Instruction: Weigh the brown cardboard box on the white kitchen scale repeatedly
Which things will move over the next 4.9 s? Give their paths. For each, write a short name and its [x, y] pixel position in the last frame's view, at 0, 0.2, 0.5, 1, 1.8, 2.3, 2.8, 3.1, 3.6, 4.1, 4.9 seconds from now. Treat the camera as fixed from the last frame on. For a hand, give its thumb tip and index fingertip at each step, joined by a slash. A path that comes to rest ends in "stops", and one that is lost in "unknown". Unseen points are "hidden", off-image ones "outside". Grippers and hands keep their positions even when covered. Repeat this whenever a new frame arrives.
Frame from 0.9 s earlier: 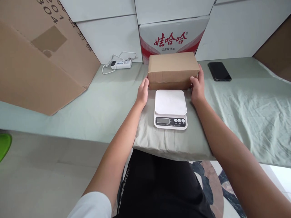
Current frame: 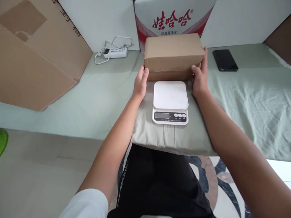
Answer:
small brown cardboard box: [173, 57] [174, 47] [188, 76] [182, 81] [186, 47] [176, 60] [177, 60] [177, 59] [180, 44] [183, 78] [194, 34]
left hand: [147, 65]/[150, 59] [144, 72]/[142, 60] [149, 109]/[147, 85] [146, 106]/[146, 87] [142, 64]/[147, 64] [144, 65]/[149, 68] [142, 65]/[146, 65] [143, 65]/[149, 65] [137, 67]/[143, 59] [136, 100]/[144, 86] [141, 63]/[149, 52]
right hand: [190, 65]/[201, 45] [186, 79]/[211, 38] [196, 111]/[238, 78] [200, 104]/[227, 77] [211, 67]/[228, 37] [199, 62]/[200, 48] [201, 66]/[210, 48] [196, 68]/[204, 49] [202, 69]/[222, 33] [204, 106]/[223, 75] unknown

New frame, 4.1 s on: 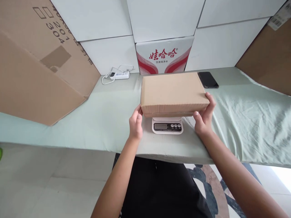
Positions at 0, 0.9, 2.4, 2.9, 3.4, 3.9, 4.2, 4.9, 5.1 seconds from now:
small brown cardboard box: [173, 95] [177, 67] [168, 81] [168, 81] [171, 77] [175, 95] [175, 97] [174, 69] [170, 78]
left hand: [138, 113]/[143, 102] [141, 87]/[146, 77] [143, 85]/[145, 83] [144, 85]/[146, 83] [147, 85]/[150, 80] [144, 113]/[147, 99] [139, 112]/[139, 97] [140, 82]/[148, 77] [145, 85]/[151, 83]

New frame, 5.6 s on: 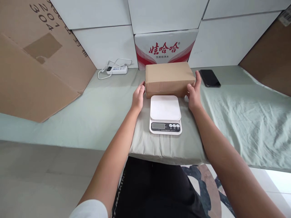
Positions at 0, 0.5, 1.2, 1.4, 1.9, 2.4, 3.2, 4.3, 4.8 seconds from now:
small brown cardboard box: [169, 79] [169, 79] [174, 92] [174, 94] [173, 94] [173, 70] [167, 79] [167, 80] [173, 71]
left hand: [142, 83]/[146, 81] [144, 84]/[149, 84] [140, 110]/[145, 98] [139, 110]/[145, 98] [137, 108]/[144, 97] [136, 82]/[146, 79] [143, 81]/[149, 82] [144, 81]/[147, 80] [141, 95]/[142, 84]
right hand: [187, 88]/[194, 70] [186, 88]/[190, 72] [196, 109]/[207, 88] [197, 108]/[205, 90] [200, 106]/[205, 87] [200, 88]/[207, 65] [187, 82]/[190, 71] [185, 83]/[189, 71] [196, 97]/[211, 70]

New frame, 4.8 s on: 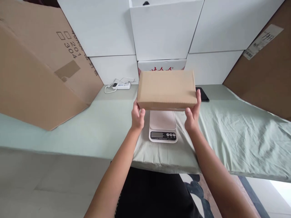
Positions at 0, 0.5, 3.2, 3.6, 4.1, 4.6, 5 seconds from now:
small brown cardboard box: [167, 90] [167, 108] [165, 95] [165, 95] [166, 92] [170, 109] [169, 110]
left hand: [143, 108]/[143, 99] [140, 122]/[143, 112] [144, 96]/[148, 95] unknown
right hand: [186, 110]/[195, 90] [187, 116]/[193, 100] [179, 98]/[179, 92] [177, 98]/[178, 92] [179, 99]/[181, 88] [187, 123]/[197, 105] [186, 121]/[194, 105]

